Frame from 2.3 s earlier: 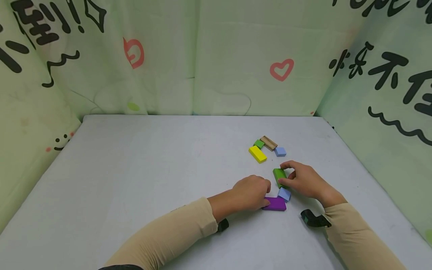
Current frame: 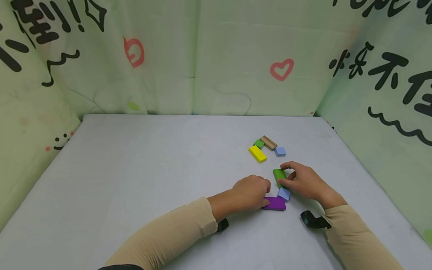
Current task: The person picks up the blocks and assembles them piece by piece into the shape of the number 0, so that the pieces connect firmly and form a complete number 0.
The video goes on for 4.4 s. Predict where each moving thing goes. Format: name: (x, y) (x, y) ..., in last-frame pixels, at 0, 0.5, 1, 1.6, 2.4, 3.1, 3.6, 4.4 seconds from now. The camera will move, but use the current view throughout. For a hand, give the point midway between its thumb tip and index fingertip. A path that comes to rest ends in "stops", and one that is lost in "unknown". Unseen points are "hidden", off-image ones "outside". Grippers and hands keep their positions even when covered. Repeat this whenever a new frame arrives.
right hand: (283, 174) (283, 174) (283, 173) (284, 167) (283, 161) (284, 158) stops

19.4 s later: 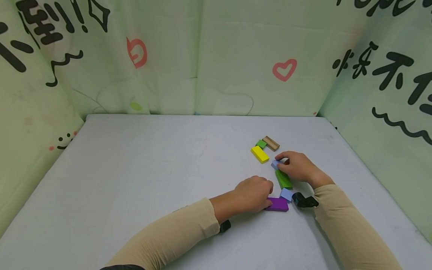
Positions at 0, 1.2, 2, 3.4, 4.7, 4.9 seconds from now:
left hand: (274, 199) (275, 199) (274, 199) (274, 199) (271, 182) (271, 179)
right hand: (280, 162) (283, 163) (284, 169) (284, 173) stops

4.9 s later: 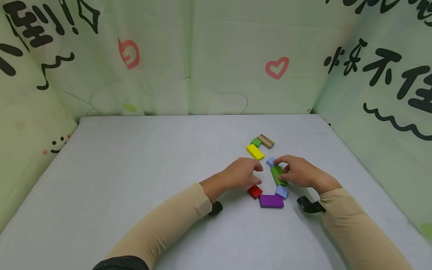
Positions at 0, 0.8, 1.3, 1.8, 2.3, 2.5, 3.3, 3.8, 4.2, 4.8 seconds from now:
left hand: (266, 176) (264, 167) (264, 164) (263, 160) (262, 156) (263, 155) (261, 152) stops

